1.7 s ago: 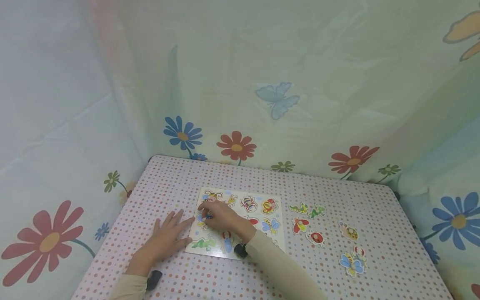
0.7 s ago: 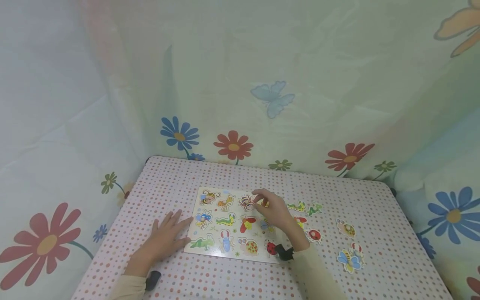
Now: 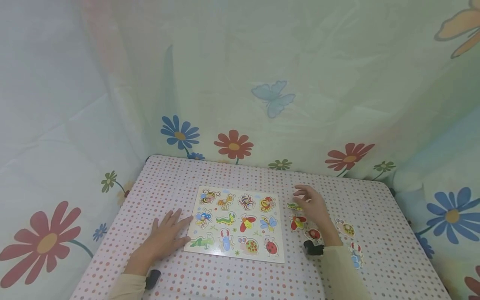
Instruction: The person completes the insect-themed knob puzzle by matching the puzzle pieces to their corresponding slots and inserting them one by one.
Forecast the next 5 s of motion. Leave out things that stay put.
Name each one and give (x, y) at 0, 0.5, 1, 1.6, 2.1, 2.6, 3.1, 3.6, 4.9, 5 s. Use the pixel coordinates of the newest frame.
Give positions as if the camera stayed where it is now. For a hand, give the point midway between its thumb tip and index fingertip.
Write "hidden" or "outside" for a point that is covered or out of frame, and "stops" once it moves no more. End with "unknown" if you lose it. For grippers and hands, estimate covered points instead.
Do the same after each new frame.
green caterpillar puzzle piece: (294, 207) (294, 207) (295, 205) (293, 204) (269, 205) (236, 213) (223, 218) stops
right hand: (305, 193) (308, 198) (307, 201) (304, 199) (280, 201) (246, 208) (234, 212) (233, 215) (263, 203) (269, 203)

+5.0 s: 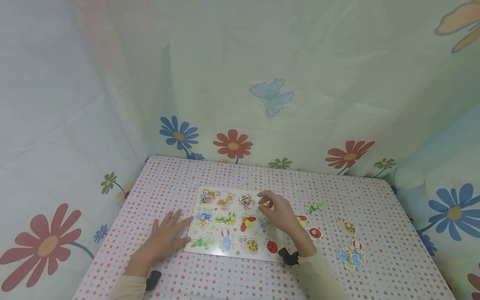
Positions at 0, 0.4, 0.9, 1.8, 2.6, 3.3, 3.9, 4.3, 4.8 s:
red-winged firefly puzzle piece: (301, 220) (301, 220) (298, 222) (298, 221) (265, 219) (248, 222) stops
right hand: (269, 202) (297, 204) (310, 212) (307, 214) (273, 212) (256, 215) (255, 215) (255, 217) (265, 209)

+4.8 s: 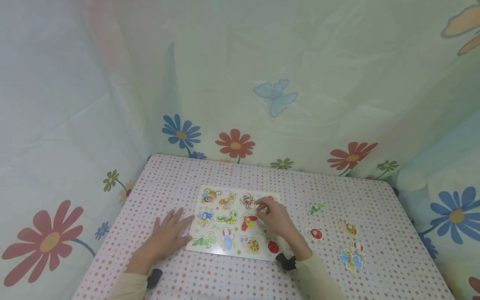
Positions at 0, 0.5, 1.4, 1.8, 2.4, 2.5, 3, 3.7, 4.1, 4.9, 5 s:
blue butterfly puzzle piece: (351, 260) (351, 260) (351, 260) (351, 260) (349, 259) (349, 258) (348, 258) (317, 238) (292, 225) (269, 222) (269, 222)
right hand: (267, 209) (295, 201) (355, 231) (363, 248) (363, 256) (363, 256) (362, 255) (329, 235) (305, 223) (283, 218) (282, 218)

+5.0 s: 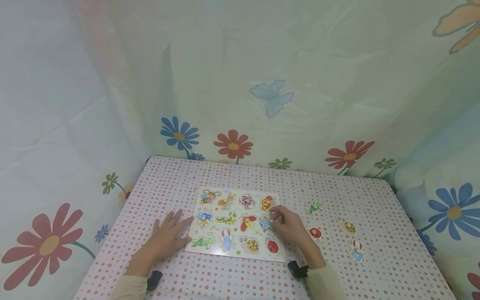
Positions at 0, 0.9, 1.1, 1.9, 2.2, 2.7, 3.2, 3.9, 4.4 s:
green grasshopper puzzle piece: (315, 208) (315, 208) (315, 208) (315, 208) (315, 208) (315, 208) (314, 207) (312, 206) (301, 208)
right hand: (281, 217) (279, 219) (279, 219) (305, 206) (318, 207) (333, 204) (328, 201) (325, 202) (315, 203)

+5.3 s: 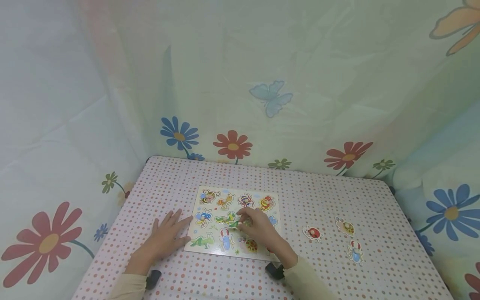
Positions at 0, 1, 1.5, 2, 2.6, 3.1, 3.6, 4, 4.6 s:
green grasshopper puzzle piece: (235, 223) (198, 241) (197, 242) (201, 242) stops
right hand: (248, 220) (209, 237) (208, 238) (218, 226) (272, 206) (318, 207) (366, 227) (369, 241) (365, 244)

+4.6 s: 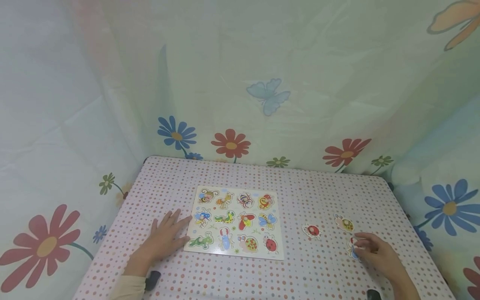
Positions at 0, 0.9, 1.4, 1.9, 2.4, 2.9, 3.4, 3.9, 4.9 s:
blue stag beetle puzzle piece: (354, 247) (322, 232) (278, 220) (244, 225) (226, 234) (225, 240) stops
right hand: (364, 241) (333, 224) (289, 216) (253, 221) (234, 229) (231, 235) (231, 236) (243, 224) (342, 208)

